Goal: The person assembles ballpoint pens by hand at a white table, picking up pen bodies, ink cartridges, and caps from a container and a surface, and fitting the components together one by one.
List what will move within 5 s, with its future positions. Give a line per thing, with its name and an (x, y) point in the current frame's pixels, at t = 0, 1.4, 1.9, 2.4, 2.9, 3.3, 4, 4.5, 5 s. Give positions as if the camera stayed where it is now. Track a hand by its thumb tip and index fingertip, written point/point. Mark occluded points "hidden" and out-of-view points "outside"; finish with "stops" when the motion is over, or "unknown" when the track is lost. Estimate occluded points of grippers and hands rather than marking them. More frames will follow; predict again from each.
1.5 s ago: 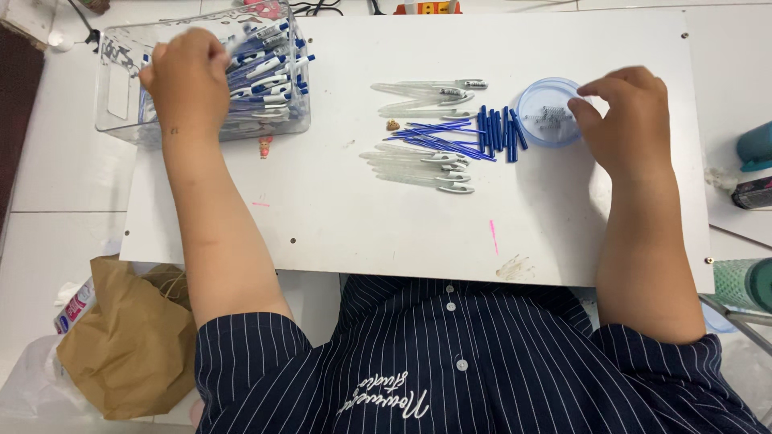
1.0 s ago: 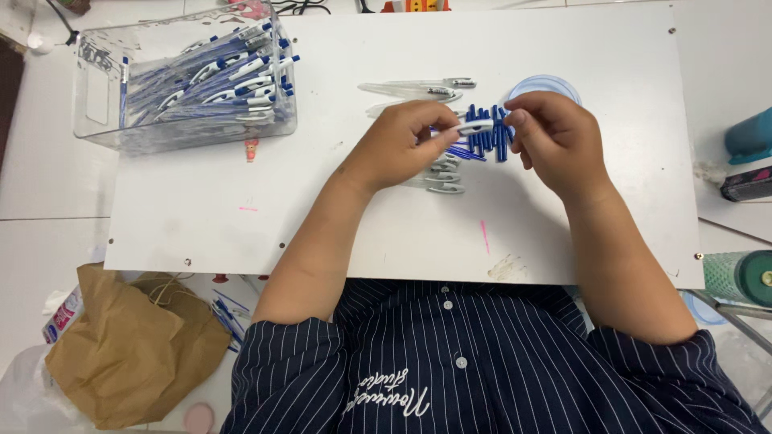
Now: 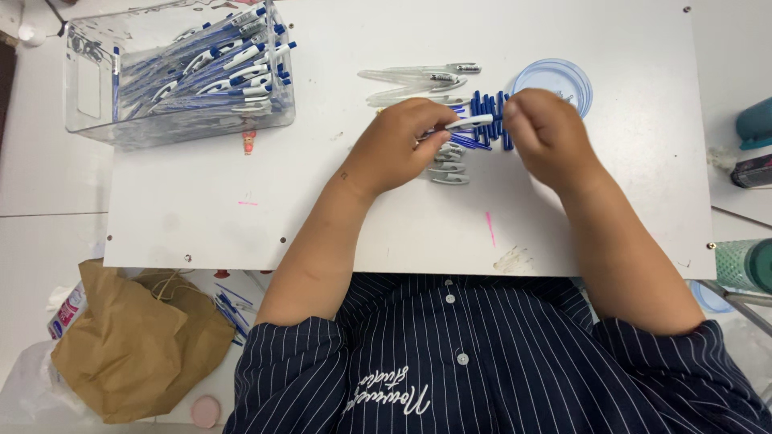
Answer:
clear pen with white clip: (444, 127) (440, 110) (368, 68) (398, 76) (387, 75) (392, 97) (428, 106) (414, 142) (411, 134)
thin blue ink refill: hidden hidden (484, 92) (459, 104) (459, 110) (449, 123) hidden hidden hidden
left hand: (445, 134)/(456, 122) (434, 107)/(458, 112) (361, 73)/(382, 64) (404, 84)/(402, 72) (389, 93)/(388, 73) (387, 109)/(395, 97) (439, 122)/(442, 104) (429, 145)/(438, 138) (421, 141)/(426, 120)
right hand: (512, 101)/(505, 122) (491, 113)/(489, 145) (515, 105)/(523, 113) (492, 111)/(497, 120) (486, 115)/(492, 123) (476, 123)/(479, 119) (459, 137)/(455, 115) (570, 71)/(567, 75) (563, 83)/(564, 81)

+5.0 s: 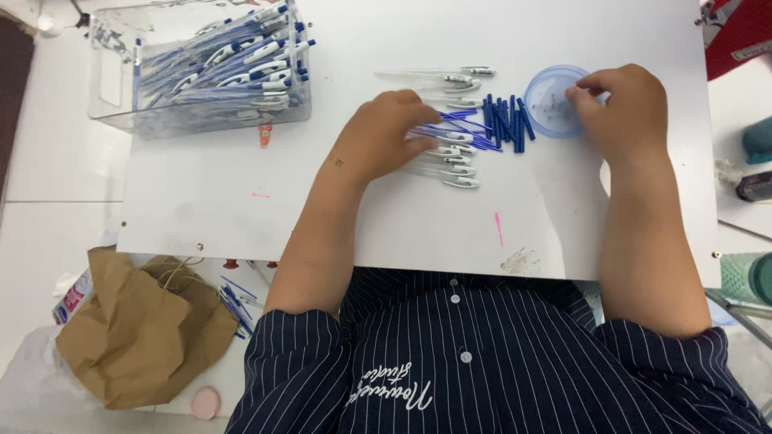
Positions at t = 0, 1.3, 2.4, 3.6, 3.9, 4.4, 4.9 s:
clear pen with white clip: hidden (350, 38) (425, 97) (443, 104) (451, 118) (388, 67) (424, 102)
thin blue ink refill: hidden hidden hidden hidden hidden (499, 93) (468, 111)
left hand: (432, 142)/(437, 122) (341, 44)/(342, 40) (416, 102)/(424, 103) (431, 97)/(449, 101) (448, 107)/(464, 115) (384, 71)/(396, 65) (428, 104)/(430, 107)
right hand: (573, 91)/(574, 90) (534, 96)/(530, 95) (586, 68)/(579, 109) (513, 109)/(508, 137) (495, 117)/(491, 152) (526, 109)/(525, 114) (496, 117)/(490, 113)

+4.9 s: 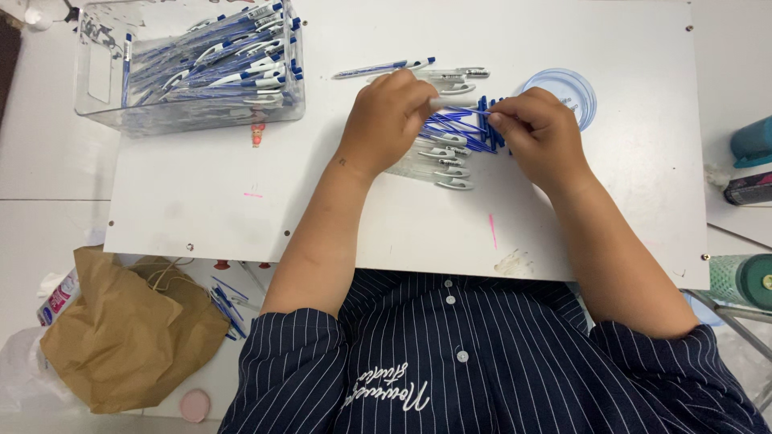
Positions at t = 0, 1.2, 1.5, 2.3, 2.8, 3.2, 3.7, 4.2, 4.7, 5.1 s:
clear pen with white clip: (425, 101) (423, 131) (419, 139) hidden hidden hidden hidden hidden hidden hidden
clear pen with white clip: (384, 68) (384, 68) (384, 68) (384, 68) (399, 49) (476, 101) (469, 105) (471, 107) (475, 103) (468, 101)
left hand: (428, 103)/(431, 106) (421, 137)/(429, 141) (429, 147)/(425, 140) (361, 69)/(374, 56) (368, 53)/(368, 63) (442, 101)/(449, 94) (442, 105)/(448, 104) (447, 114)/(447, 119) (446, 109)/(445, 115) (436, 107)/(444, 105)
right hand: (496, 118)/(489, 113) (573, 83)/(570, 86) (566, 91)/(563, 94) (588, 83)/(582, 86) (561, 87)/(560, 78) (531, 103)/(530, 89) (530, 104)/(523, 110) (545, 94)/(530, 124) (547, 90)/(535, 130) (550, 85)/(534, 117)

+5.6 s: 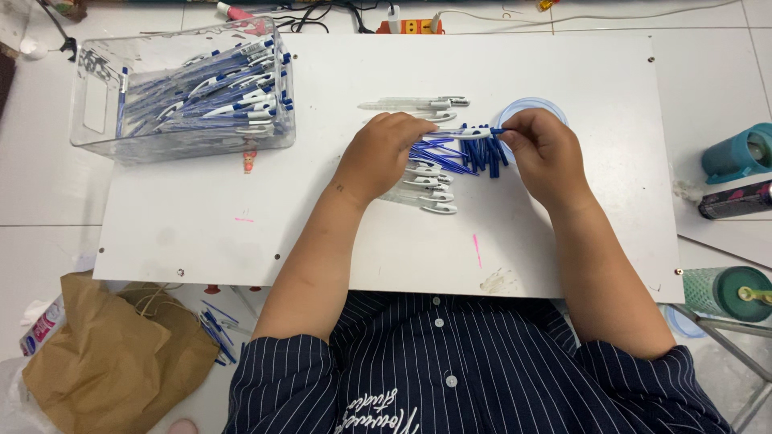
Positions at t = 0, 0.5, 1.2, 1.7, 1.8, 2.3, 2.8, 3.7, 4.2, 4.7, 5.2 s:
clear pen with white clip: (443, 134) (409, 116) (450, 137) (397, 96) (397, 92) (422, 106) (412, 102) hidden hidden hidden hidden
clear pen with white clip: hidden hidden hidden hidden hidden hidden hidden hidden (218, 47) (456, 129) (449, 135)
left hand: (410, 131)/(432, 128) (386, 120)/(402, 114) (423, 135)/(450, 140) (367, 99)/(390, 90) (363, 100)/(389, 86) (390, 105)/(415, 97) (390, 105)/(407, 96) (229, 41)/(250, 25) (205, 54)/(216, 51) (447, 136)/(455, 124) (442, 141)/(448, 141)
right hand: (512, 131)/(508, 127) (508, 141)/(510, 134) (497, 126)/(477, 149) (517, 121)/(513, 131) (511, 124)/(507, 129) (484, 131)/(476, 118) (516, 114)/(510, 117) (576, 110)/(572, 107) (557, 114)/(559, 108) (512, 130)/(506, 123) (500, 132)/(494, 140)

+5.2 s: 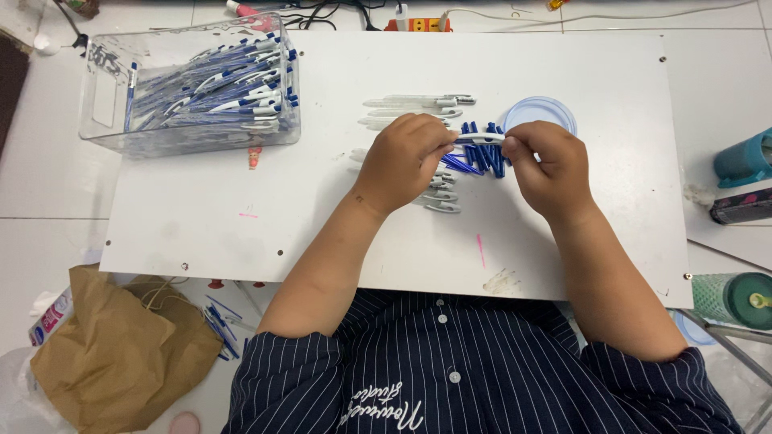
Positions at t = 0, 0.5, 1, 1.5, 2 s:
clear pen with white clip: (456, 137) (414, 115) (433, 119) (448, 128) (400, 88)
dark blue pen plunger: hidden (526, 113) (499, 148) hidden hidden
left hand: (449, 144)/(455, 143) (412, 117)/(416, 112) (424, 121)/(433, 120) (438, 127)/(453, 129) (390, 94)/(399, 89)
right hand: (509, 135)/(502, 143) (556, 112)/(547, 126) (504, 139)/(514, 138) (503, 124)/(491, 151) (495, 133)/(500, 140)

